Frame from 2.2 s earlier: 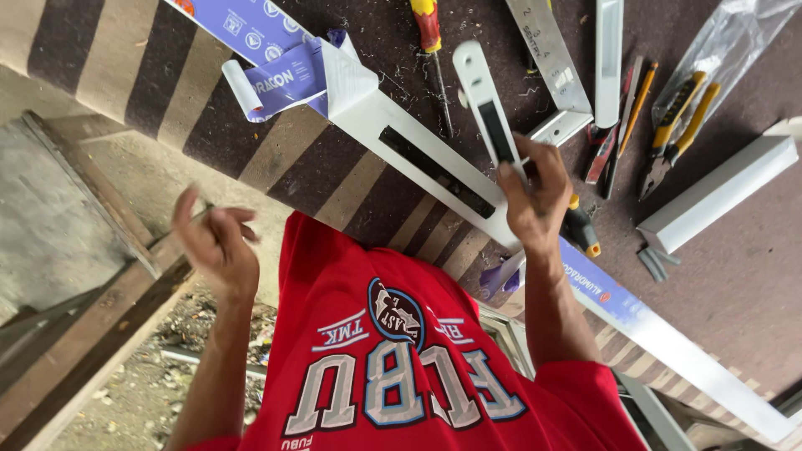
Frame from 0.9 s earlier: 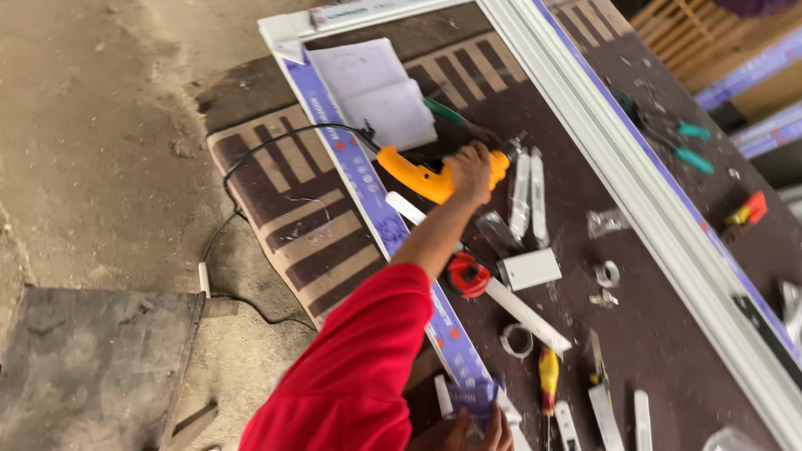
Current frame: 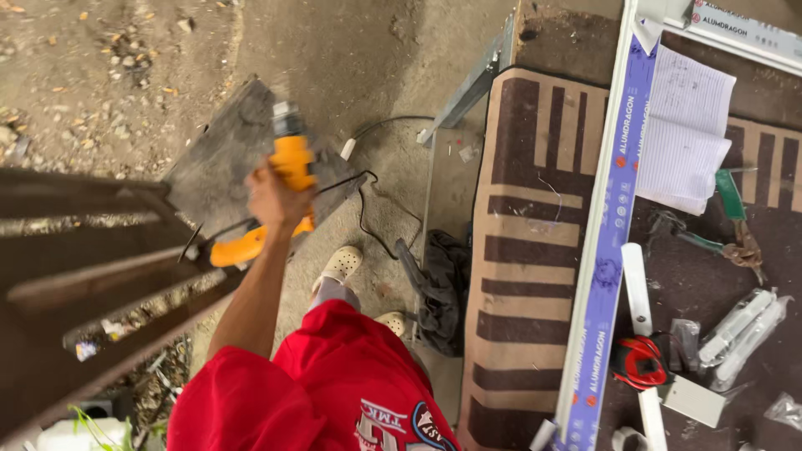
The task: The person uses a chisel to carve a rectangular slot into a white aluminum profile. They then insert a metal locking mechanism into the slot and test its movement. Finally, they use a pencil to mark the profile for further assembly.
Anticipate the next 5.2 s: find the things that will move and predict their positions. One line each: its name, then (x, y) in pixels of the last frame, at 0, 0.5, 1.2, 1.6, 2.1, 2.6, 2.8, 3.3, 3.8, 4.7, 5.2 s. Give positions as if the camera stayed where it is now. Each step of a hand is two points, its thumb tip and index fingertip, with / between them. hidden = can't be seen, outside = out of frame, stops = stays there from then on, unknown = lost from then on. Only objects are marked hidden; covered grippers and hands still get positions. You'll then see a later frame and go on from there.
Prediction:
orange electric drill: (286, 190) (239, 238) hidden hidden hidden hidden hidden hidden hidden hidden hidden
white aluminum frame with slot and purple film: (601, 288) (601, 288) (601, 288) (601, 288) outside outside outside outside outside outside outside
left hand: (316, 189)/(270, 155) (263, 204)/(210, 203) unknown

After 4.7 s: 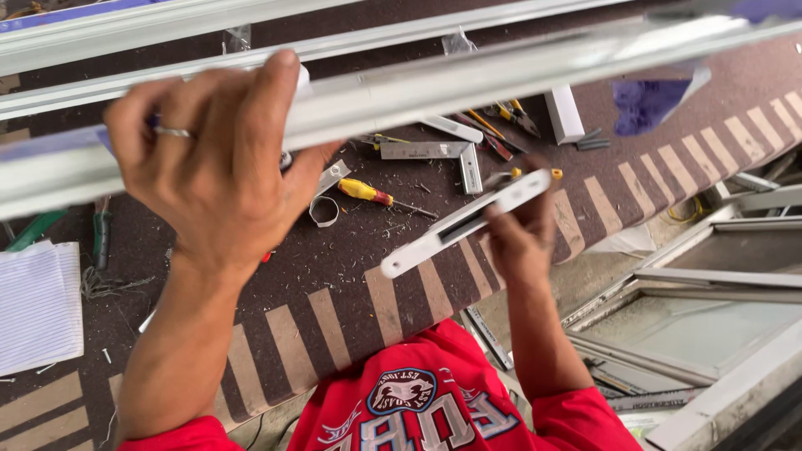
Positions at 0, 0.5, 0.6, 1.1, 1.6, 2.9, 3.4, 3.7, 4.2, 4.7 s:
white sliding lock mechanism: (466, 223) (514, 14) (512, 9) (502, 2) (479, 47) hidden hidden hidden outside outside
white aluminum frame with slot and purple film: (451, 85) (491, 37) (491, 48) (488, 50) (485, 79) hidden hidden hidden outside outside
left hand: (316, 134)/(278, 71) (319, 70)/(344, 12) (307, 52)/(356, 19) (324, 71)/(354, 23) (306, 87)/(335, 45) unknown
right hand: (490, 208)/(521, 164) (588, 15)/outside (567, 16)/outside (573, 24)/outside (610, 32)/(585, 5) (357, 145)/(358, 135) unknown

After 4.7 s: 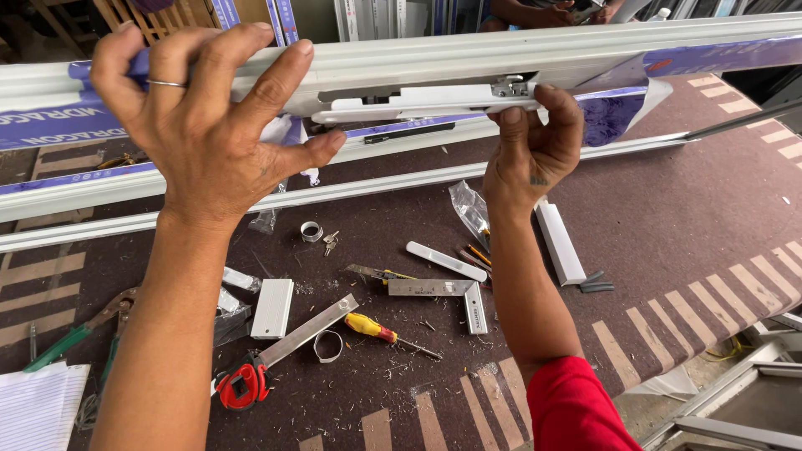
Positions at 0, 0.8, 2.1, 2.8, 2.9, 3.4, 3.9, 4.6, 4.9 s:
white sliding lock mechanism: (429, 104) (426, 86) (400, 85) (377, 74) (370, 75) (383, 73) (351, 67) (413, 62) (408, 72)
white aluminum frame with slot and purple film: (426, 73) (418, 56) (411, 55) (373, 38) (374, 38) (386, 36) (362, 26) (421, 27) (419, 36)
left hand: (328, 143)/(297, 56) (308, 110)/(292, 38) (288, 112)/(246, 57) (269, 94)/(224, 21) (258, 101)/(212, 31) (256, 106)/(215, 37) (220, 107)/(176, 38) (295, 93)/(253, 6) (287, 103)/(256, 16)
right hand: (512, 113)/(537, 98) (509, 99)/(537, 81) (504, 100)/(519, 97) (433, 91)/(513, 64) (418, 82)/(513, 56) (428, 78)/(520, 70) (445, 101)/(511, 82) (338, 135)/(400, 68) (335, 149)/(392, 76)

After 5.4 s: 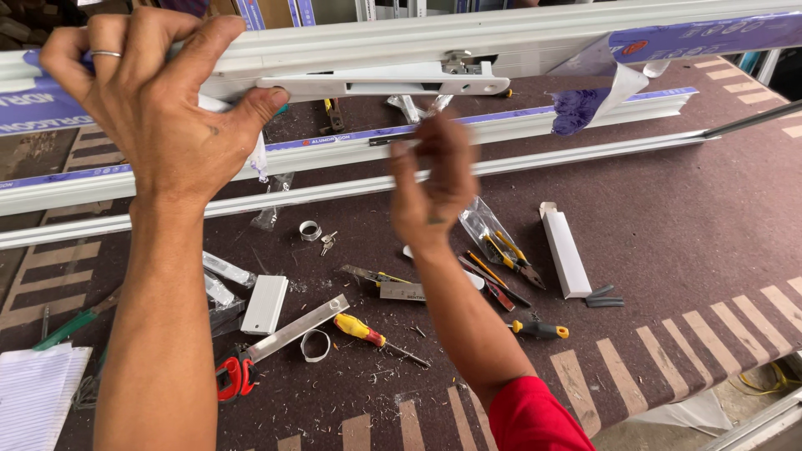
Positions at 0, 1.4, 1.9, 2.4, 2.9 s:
right hand: (396, 138)/(434, 104) (390, 138)/(428, 96) (339, 156)/(372, 95) (339, 155)/(371, 101) (421, 83)/(512, 62)

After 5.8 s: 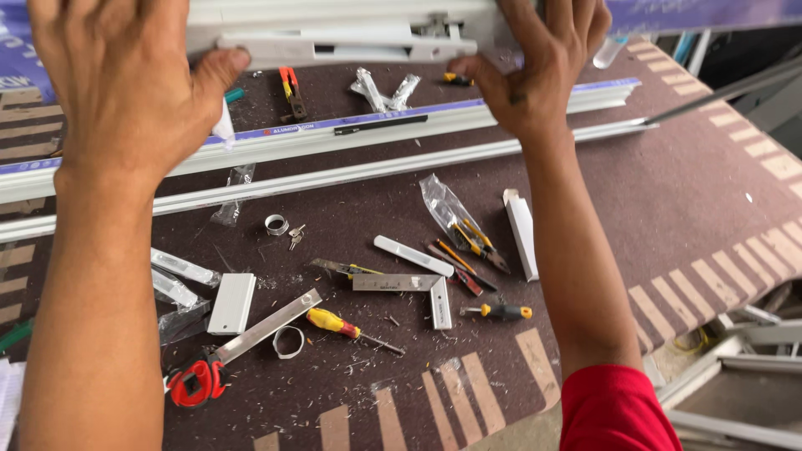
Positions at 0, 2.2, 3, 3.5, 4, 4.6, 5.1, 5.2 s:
white sliding lock mechanism: (348, 46) hidden (346, 64) (323, 45) (337, 57) (345, 62) (365, 96) (364, 96)
white aluminum frame with slot and purple film: (351, 13) (366, 182) (351, 179) (347, 111) (341, 24) (351, 30) (355, 66) (350, 64)
orange pencil: hidden (467, 268) (505, 185) (334, 150) (313, 167) (363, 190) (519, 148) (518, 150)
left hand: (228, 80)/(190, 36) (271, 216)/(242, 175) (190, 98)/(149, 70) unknown
right hand: (451, 74)/outside (479, 277)/(479, 278) (441, 178)/(500, 166) (289, 138)/(336, 60) (271, 153)/(329, 61) (320, 160)/(338, 110) (469, 112)/(488, 115) (470, 107)/(486, 118)

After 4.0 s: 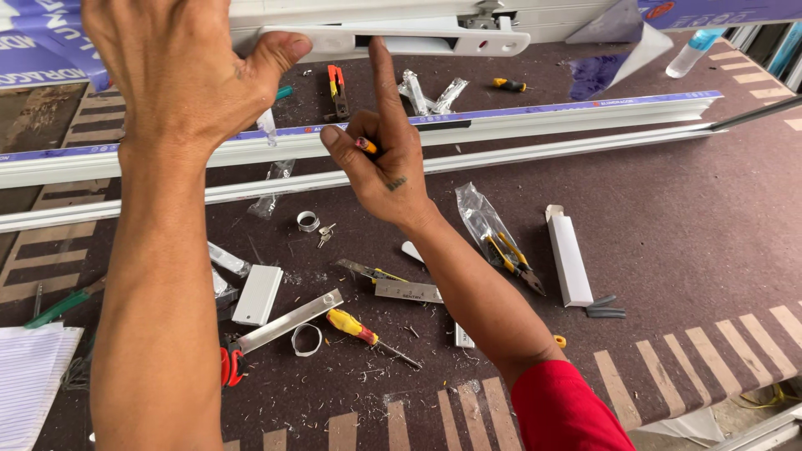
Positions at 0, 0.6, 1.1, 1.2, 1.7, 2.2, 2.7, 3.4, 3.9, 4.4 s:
white sliding lock mechanism: (395, 41) (401, 47) (416, 80) (415, 79) (378, 89) (365, 101) (382, 137) (389, 182) (392, 215) (395, 211)
white aluminum frame with slot and purple film: (401, 10) (409, 16) (413, 50) (409, 48) (384, 58) (368, 70) (390, 105) (401, 154) (399, 189) (396, 186)
orange pencil: (366, 145) (411, 168) (559, 134) (558, 136) (549, 123) (536, 129) (553, 177) (639, 275) (644, 265) (604, 274)
left hand: (292, 68)/outside (279, 73)/(227, 9) (334, 87)/(273, 18) (335, 88)/(273, 20) (287, 108)/(226, 65) (262, 127)/(203, 84) (296, 148)/(232, 101) (297, 184)/(253, 157) (313, 210)/(257, 184) (325, 209)/(264, 172)
right hand: (327, 132)/(388, 45) (372, 139)/(394, 91) (512, 98)/(530, 102) (514, 93)/(529, 104) (491, 97)/(505, 101) (482, 110)/(493, 114) (492, 156)/(508, 155) (747, 270)/(626, 248) (620, 260)/(614, 236) (643, 293)/(556, 243)

